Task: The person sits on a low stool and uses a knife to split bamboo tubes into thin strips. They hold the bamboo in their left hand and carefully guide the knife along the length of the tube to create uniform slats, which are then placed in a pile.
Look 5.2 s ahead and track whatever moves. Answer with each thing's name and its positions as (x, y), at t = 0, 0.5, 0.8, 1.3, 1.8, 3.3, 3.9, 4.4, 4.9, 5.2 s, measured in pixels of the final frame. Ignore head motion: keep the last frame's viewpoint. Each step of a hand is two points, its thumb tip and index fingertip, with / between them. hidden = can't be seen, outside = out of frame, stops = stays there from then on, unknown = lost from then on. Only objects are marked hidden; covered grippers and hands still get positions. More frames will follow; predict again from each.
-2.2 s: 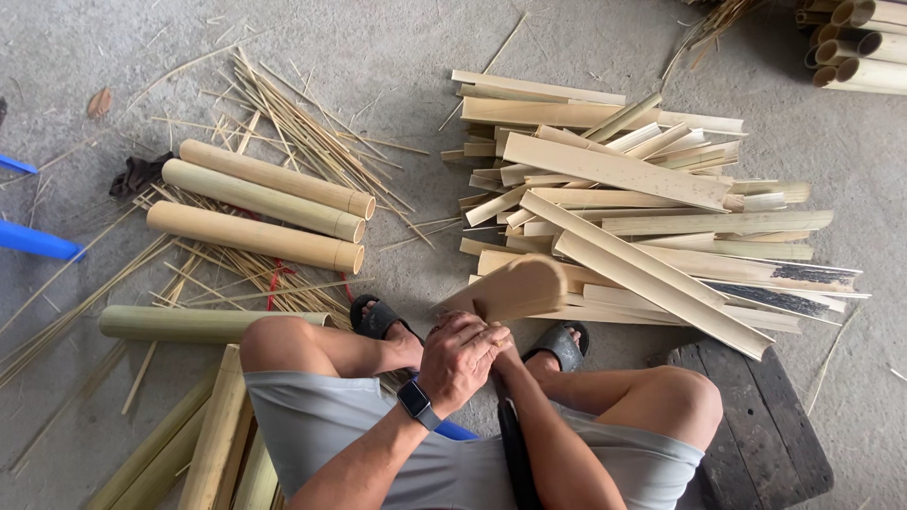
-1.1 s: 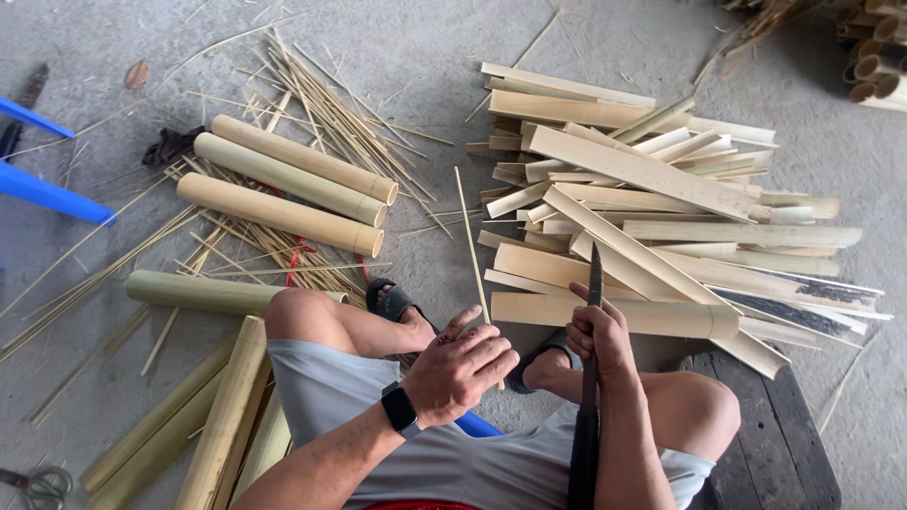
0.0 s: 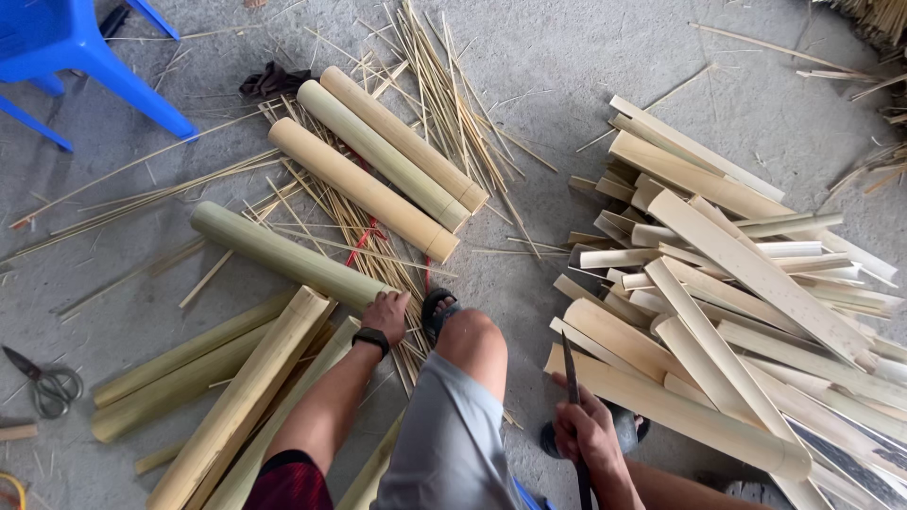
long knife with black handle: (577, 425) (584, 447) (555, 470) (545, 464) (568, 436) (535, 383) (518, 413) (523, 416) (517, 416) (548, 436)
tan bamboo tube: (363, 190) (363, 190) (363, 190) (325, 219) (449, 254) (513, 272) (523, 290) (521, 282) (517, 294) (506, 276)
left hand: (403, 314)/(406, 296) (402, 325)/(413, 296) (423, 288)/(429, 273) (392, 270)/(397, 268) (449, 279)/(428, 258) (508, 295)/(515, 283) (513, 312)/(507, 299) (510, 314)/(502, 300) (506, 329)/(483, 307) (493, 306)/(475, 281)
right hand: (562, 406)/(554, 378) (577, 463)/(572, 440) (540, 467)/(538, 436) (533, 482)/(532, 450) (557, 448)/(552, 415) (524, 345)/(557, 274) (504, 346)/(522, 311) (508, 352)/(528, 311) (501, 356)/(526, 310) (531, 390)/(548, 341)

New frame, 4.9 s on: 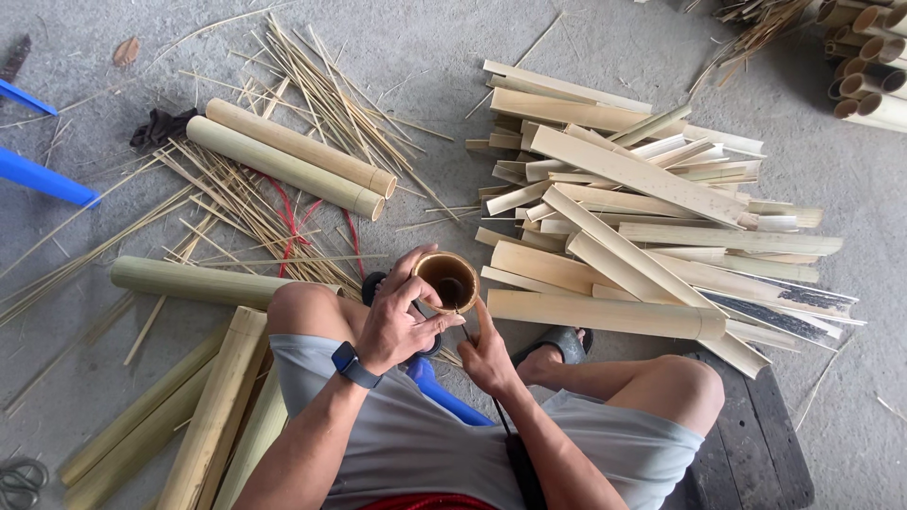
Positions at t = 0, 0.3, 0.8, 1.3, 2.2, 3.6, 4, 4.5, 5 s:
long knife with black handle: (495, 399) (526, 411) (503, 391) (497, 388) (497, 378) (491, 382) (504, 389) (544, 405) (646, 394)
tan bamboo tube: (445, 283) (431, 266) (456, 285) (455, 287) (458, 278) (454, 284) (468, 275) (471, 270) (466, 263)
narrow bamboo slat: hidden hidden hidden hidden hidden hidden (492, 297) (503, 314) (564, 295)
left hand: (459, 319)/(432, 303) (443, 299)/(419, 279) (463, 315)/(460, 302) (459, 317)/(464, 301) (454, 306)/(451, 296) (450, 322)/(453, 310) (463, 306)/(458, 295) (468, 293)/(462, 282) (469, 292)/(464, 282)
right hand: (466, 346)/(481, 295) (500, 370)/(507, 319) (480, 356)/(497, 282) (473, 357)/(501, 280) (476, 341)/(501, 271) (476, 370)/(503, 286) (481, 346)/(503, 281) (527, 368)/(535, 302) (647, 325)/(650, 299)

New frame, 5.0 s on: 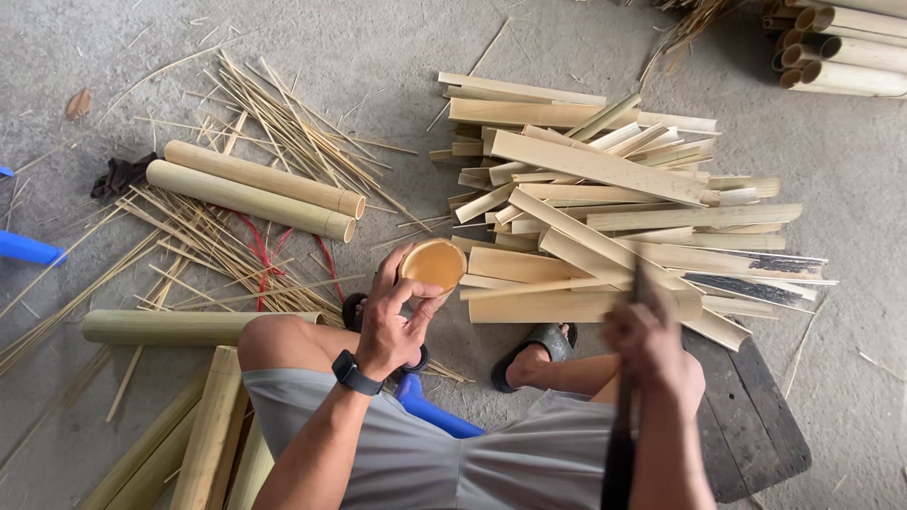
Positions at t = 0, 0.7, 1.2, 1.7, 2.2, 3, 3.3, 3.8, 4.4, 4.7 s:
long knife with black handle: (628, 375) (477, 397) (473, 403) (457, 389) (465, 398) (468, 403) (468, 405) (472, 409) (470, 401) (530, 436)
tan bamboo tube: (432, 268) (436, 291) (431, 294) (417, 289) (412, 295) (433, 303) (432, 304) (428, 305) (419, 301) (419, 290)
narrow bamboo slat: hidden hidden hidden hidden hidden hidden hidden hidden (447, 333) (469, 332)
left hand: (439, 296)/(432, 286) (438, 322)/(436, 309) (427, 324)/(429, 313) (410, 320)/(405, 311) (408, 327)/(403, 316) (430, 339)/(434, 323) (427, 341)/(431, 325) (421, 340)/(417, 333) (421, 333)/(413, 324) (421, 320)/(410, 310)
right hand: (621, 308)/(622, 281) (453, 364)/(460, 307) (447, 367)/(449, 310) (443, 373)/(440, 306) (436, 361)/(437, 303) (448, 381)/(453, 308) (447, 382)/(451, 309) (445, 384)/(448, 312) (442, 356)/(448, 310) (490, 359)/(490, 316)

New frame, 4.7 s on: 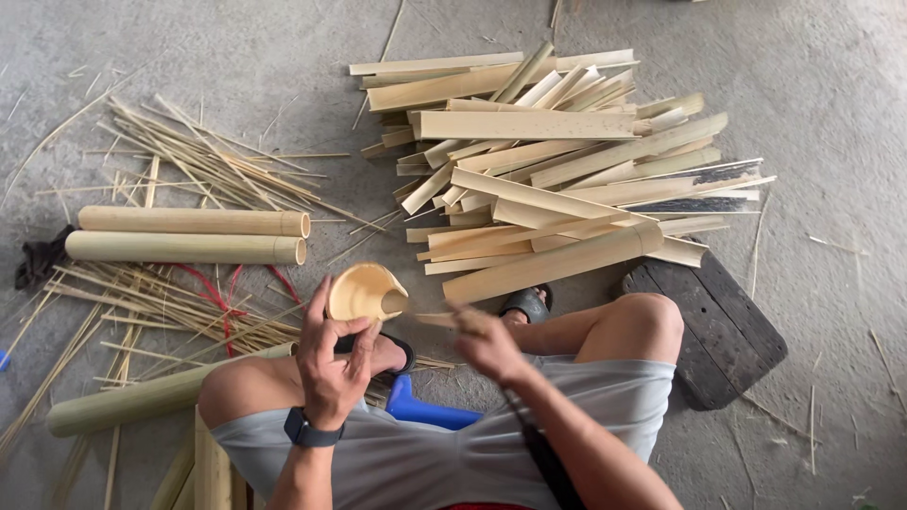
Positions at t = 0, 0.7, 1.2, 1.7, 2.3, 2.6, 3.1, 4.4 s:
long knife with black handle: (513, 404) (510, 383) (455, 391) (455, 393) (460, 386) (455, 385) (444, 384) (457, 371)
narrow bamboo slat: (432, 320) (528, 260) (528, 260) (528, 260) (528, 260) (528, 260) (528, 260) hidden
left hand: (374, 323)/(359, 316) (375, 322)/(365, 313) (393, 338)/(386, 325) (390, 337)/(382, 325) (385, 336)/(375, 330) (385, 335)/(372, 326) (385, 338)/(375, 328) (384, 328)/(370, 321)
right hand: (460, 341)/(450, 299) (468, 336)/(448, 313) (426, 374)/(405, 310) (424, 377)/(403, 310) (421, 362)/(401, 306) (429, 373)/(407, 302) (420, 374)/(402, 298) (435, 364)/(414, 290)

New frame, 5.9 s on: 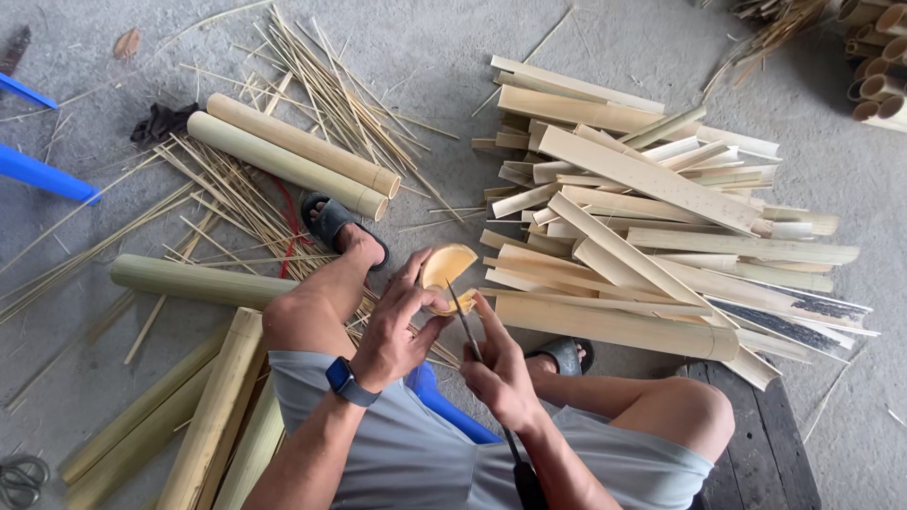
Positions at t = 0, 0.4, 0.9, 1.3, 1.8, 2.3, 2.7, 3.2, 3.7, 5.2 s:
long knife with black handle: (490, 390) (484, 393) (480, 396) (483, 393) (490, 384) (496, 391) (522, 394) (487, 397) (489, 395) (610, 398)
tan bamboo tube: (446, 271) (446, 273) (443, 273) (446, 268) (448, 252) (458, 243) (448, 246) (438, 247) (443, 254) (464, 255)
curved bamboo slat: hidden hidden hidden hidden hidden (479, 272) (502, 271) (470, 269) (493, 269) (690, 280)
left hand: (445, 317)/(437, 302) (446, 320)/(441, 305) (443, 320)/(440, 308) (444, 320)/(438, 307) (446, 307)/(443, 296) (461, 287)/(452, 279) (452, 287)/(443, 277) (464, 291)/(457, 276) (470, 289)/(459, 283) (454, 292)/(461, 279)
right hand: (468, 368)/(478, 295) (466, 371)/(487, 291) (463, 377)/(482, 291) (464, 376)/(484, 290) (466, 352)/(489, 279) (469, 336)/(480, 280) (499, 321)/(511, 275) (456, 333)/(466, 290) (464, 324)/(485, 283) (603, 316)/(583, 295)

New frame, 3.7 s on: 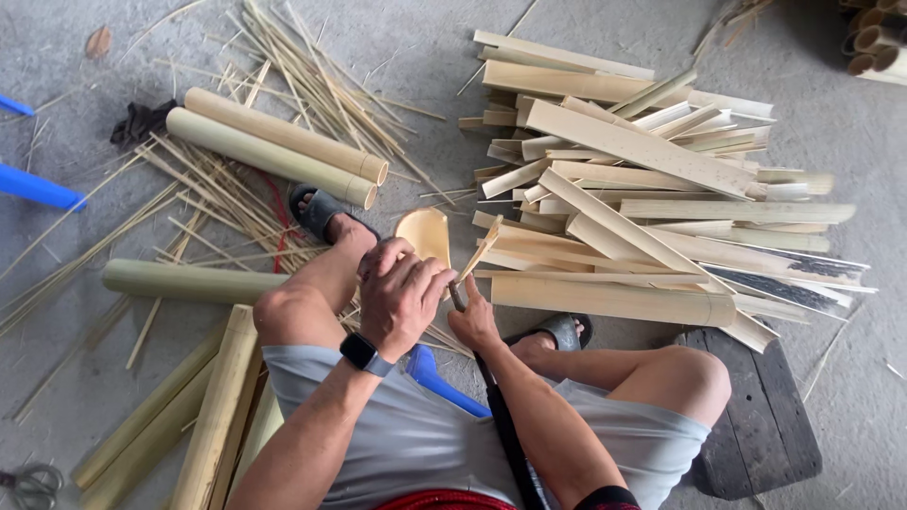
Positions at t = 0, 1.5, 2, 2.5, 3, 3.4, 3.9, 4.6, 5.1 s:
long knife with black handle: (485, 375) (600, 368) (496, 371) (486, 369) (490, 363) (486, 364) (482, 367) (478, 368) (505, 367)
tan bamboo tube: (422, 238) (443, 238) (427, 246) (424, 250) (421, 245) (417, 238) (422, 254) (412, 259) (413, 259)
curved bamboo slat: (479, 251) (670, 244) stops
left hand: (453, 272)/(441, 266) (437, 275)/(441, 262) (445, 292)/(446, 286) (440, 297)/(445, 285) (438, 292)/(441, 285) (432, 288)/(434, 279) (437, 299)/(440, 290) (433, 310)/(435, 302) (427, 297)/(432, 289)
right hand: (456, 308)/(473, 265) (588, 288)/(568, 270) (464, 338)/(462, 272) (459, 341)/(457, 275) (457, 328)/(453, 265) (454, 319)/(451, 261) (461, 343)/(465, 269) (460, 355)/(459, 278) (473, 328)/(479, 264)

